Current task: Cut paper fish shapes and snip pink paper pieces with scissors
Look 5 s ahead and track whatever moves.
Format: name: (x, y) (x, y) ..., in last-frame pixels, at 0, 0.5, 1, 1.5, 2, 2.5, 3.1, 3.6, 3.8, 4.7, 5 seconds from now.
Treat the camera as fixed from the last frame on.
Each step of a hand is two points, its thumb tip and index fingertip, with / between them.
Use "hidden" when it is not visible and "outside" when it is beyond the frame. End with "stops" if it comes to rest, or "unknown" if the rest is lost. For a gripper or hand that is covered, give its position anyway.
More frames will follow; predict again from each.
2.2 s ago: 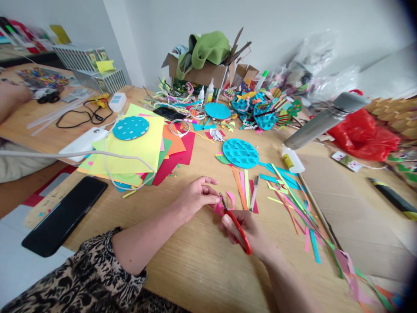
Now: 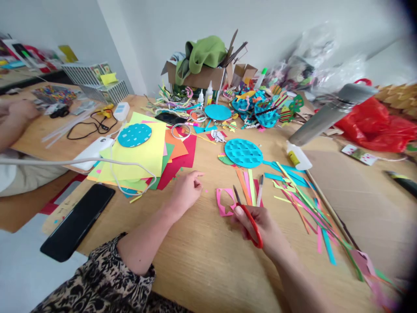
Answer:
red-handled scissors: (248, 217) (265, 206) (262, 206) (277, 204) (284, 211) (280, 208) (292, 214) (275, 216) (270, 218) (247, 225) (251, 227)
pink paper piece: (225, 202) (225, 202) (227, 202) (232, 191) (257, 201) (267, 195) (247, 183) (235, 190) (227, 183) (223, 184) (226, 186)
left hand: (200, 186)/(205, 175) (215, 193)/(218, 185) (220, 194)/(219, 191) (232, 182)/(223, 184) (248, 192)/(234, 190) (266, 228)/(258, 223) (252, 201)/(249, 201) (246, 197)/(242, 197) (241, 190)/(236, 190) stops
right hand: (231, 207)/(237, 228) (247, 196)/(253, 218) (242, 197)/(250, 216) (262, 194)/(256, 208) (259, 197)/(257, 204) (258, 197)/(257, 203) (265, 202)/(265, 193) (251, 204)/(250, 202) (252, 206)/(245, 207) (231, 210)/(236, 230) (235, 208)/(236, 231)

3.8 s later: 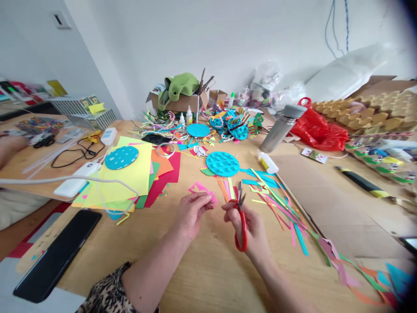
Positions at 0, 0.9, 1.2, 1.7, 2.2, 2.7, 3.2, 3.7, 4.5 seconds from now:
red-handled scissors: (241, 217) (225, 228) (228, 229) stops
left hand: (215, 196)/(213, 197) (214, 196)/(212, 198) (215, 198)/(212, 199) (216, 199)/(212, 202) (216, 200)/(213, 203) (216, 200)/(213, 203) (217, 203)/(216, 206) stops
right hand: (225, 209)/(222, 212) (209, 216)/(218, 236) (211, 213)/(218, 236) stops

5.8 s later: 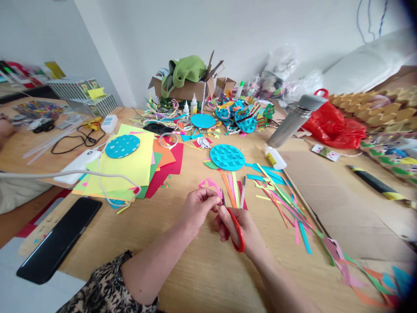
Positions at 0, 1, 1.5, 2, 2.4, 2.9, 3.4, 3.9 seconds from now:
pink paper piece: (210, 186) (210, 187) (210, 186) (213, 186) (213, 185) (213, 185) (218, 185) (221, 185)

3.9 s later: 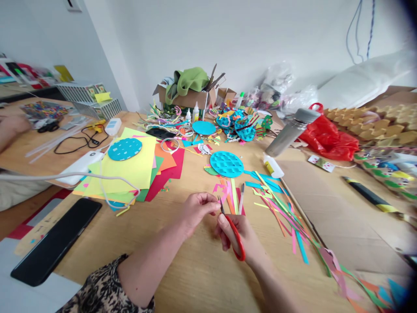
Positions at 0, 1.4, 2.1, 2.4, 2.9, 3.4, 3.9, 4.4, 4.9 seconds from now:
pink paper piece: (221, 190) (228, 194) (232, 200) (231, 200) (234, 204) stops

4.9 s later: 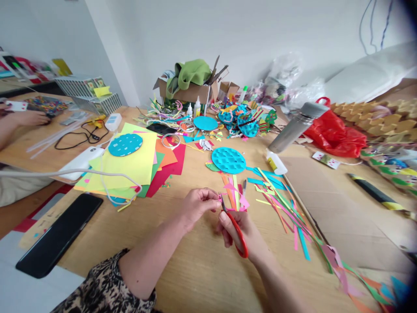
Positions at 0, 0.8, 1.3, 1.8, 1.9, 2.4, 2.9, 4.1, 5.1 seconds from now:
pink paper piece: (237, 199) (229, 202) (222, 206) (220, 207) (221, 207) (219, 209) (217, 214) (215, 213) (213, 211)
left hand: (224, 204)/(219, 204) (222, 203)/(219, 204) (223, 202)/(219, 203) (223, 203)/(220, 204) (223, 202)/(220, 204) (223, 203)/(219, 203) (222, 202)/(219, 203) (221, 201)/(218, 202) (200, 189)/(198, 193)

